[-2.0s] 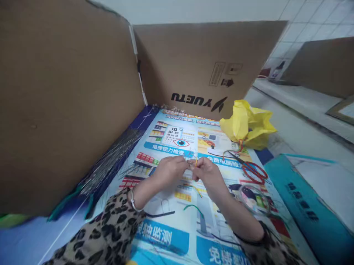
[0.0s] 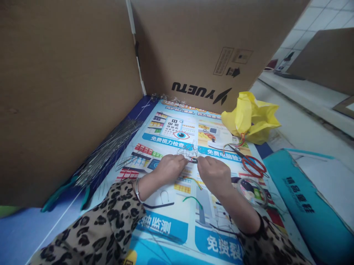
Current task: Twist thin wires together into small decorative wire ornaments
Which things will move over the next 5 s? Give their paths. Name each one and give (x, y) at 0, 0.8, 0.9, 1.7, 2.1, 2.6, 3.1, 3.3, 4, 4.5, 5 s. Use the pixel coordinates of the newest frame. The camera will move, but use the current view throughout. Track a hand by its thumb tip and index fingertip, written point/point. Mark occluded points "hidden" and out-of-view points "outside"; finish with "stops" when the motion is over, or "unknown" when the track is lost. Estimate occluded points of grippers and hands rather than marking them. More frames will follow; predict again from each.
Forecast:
right hand: (202, 161)/(202, 166) (196, 163)/(194, 161) (199, 162)/(197, 160) (197, 162)/(197, 164) (194, 163)/(191, 163) (193, 163)/(188, 164) (193, 163)/(190, 162) (193, 163)/(190, 162) stops

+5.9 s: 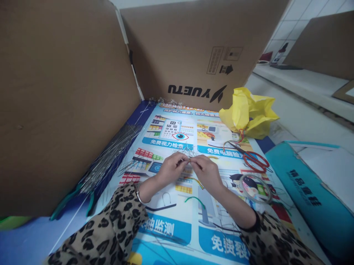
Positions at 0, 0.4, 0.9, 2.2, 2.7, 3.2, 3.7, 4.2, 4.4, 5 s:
left hand: (185, 162)/(188, 162) (183, 162)/(187, 162) (184, 163)/(187, 162) (185, 164)/(188, 163) (183, 161)/(185, 161) (183, 158)/(183, 159) (183, 156)/(181, 156) (183, 157)/(183, 157) (184, 158)/(183, 159) (185, 159)/(184, 160)

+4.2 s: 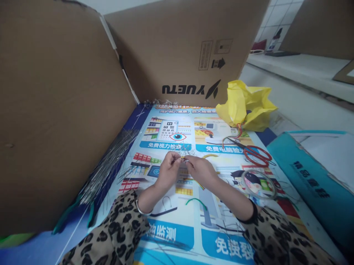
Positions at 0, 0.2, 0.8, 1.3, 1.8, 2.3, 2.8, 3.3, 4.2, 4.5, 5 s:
left hand: (180, 159)/(180, 158) (181, 160)/(181, 160) (183, 160)/(182, 161) (183, 161)/(181, 161) (183, 161)/(182, 160) (184, 160)/(181, 161) (184, 164)/(186, 163) (181, 163)/(186, 164) (183, 161)/(181, 162) (181, 162)/(181, 163) (179, 163)/(182, 165)

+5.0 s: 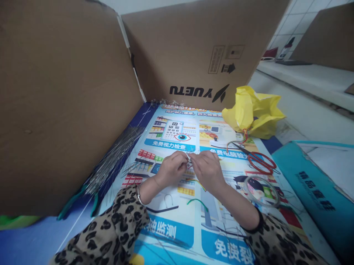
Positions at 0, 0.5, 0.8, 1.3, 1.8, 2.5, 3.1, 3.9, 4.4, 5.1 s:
right hand: (193, 160)/(189, 155) (193, 160)/(188, 157) (192, 161)/(188, 156) (192, 160)/(188, 157) (193, 161)/(191, 163) (194, 163)/(192, 164) (195, 163)/(192, 163) (195, 162)/(191, 165) (195, 164)/(192, 165) (193, 165)/(193, 170)

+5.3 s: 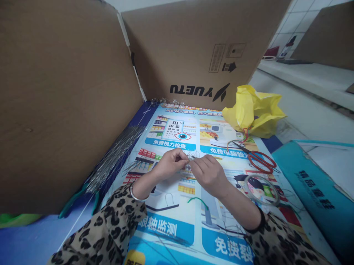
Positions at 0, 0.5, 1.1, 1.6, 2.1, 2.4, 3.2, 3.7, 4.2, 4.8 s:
left hand: (187, 162)/(185, 161) (183, 163)/(185, 163) (184, 163)/(187, 166) (185, 164)/(188, 165) (185, 166)/(189, 167) (186, 165)/(190, 166) (179, 152)/(181, 154) (191, 174)/(186, 168) (184, 157)/(186, 156) (187, 158)/(187, 159)
right hand: (193, 166)/(191, 168) (194, 163)/(191, 163) (194, 163)/(191, 164) (194, 161)/(191, 162) (192, 161)/(187, 158) (193, 160)/(189, 161) (201, 159)/(198, 160) (199, 160)/(196, 161) stops

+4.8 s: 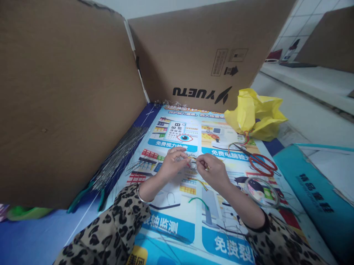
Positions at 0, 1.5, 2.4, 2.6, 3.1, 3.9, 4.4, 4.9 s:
small twisted wire ornament: (191, 160) (186, 164) (183, 166) stops
left hand: (189, 159)/(189, 160) (186, 155)/(184, 159) (180, 161)/(184, 162) (181, 159)/(181, 161) (182, 162)/(181, 164) (181, 161)/(179, 160) (179, 159)/(180, 161) (181, 158)/(180, 160)
right hand: (201, 163)/(197, 164) (193, 153)/(190, 155) (187, 161)/(186, 163) (190, 158)/(186, 154) (187, 159)/(185, 161) (187, 163)/(184, 164) (187, 158)/(183, 159) (188, 159)/(185, 161)

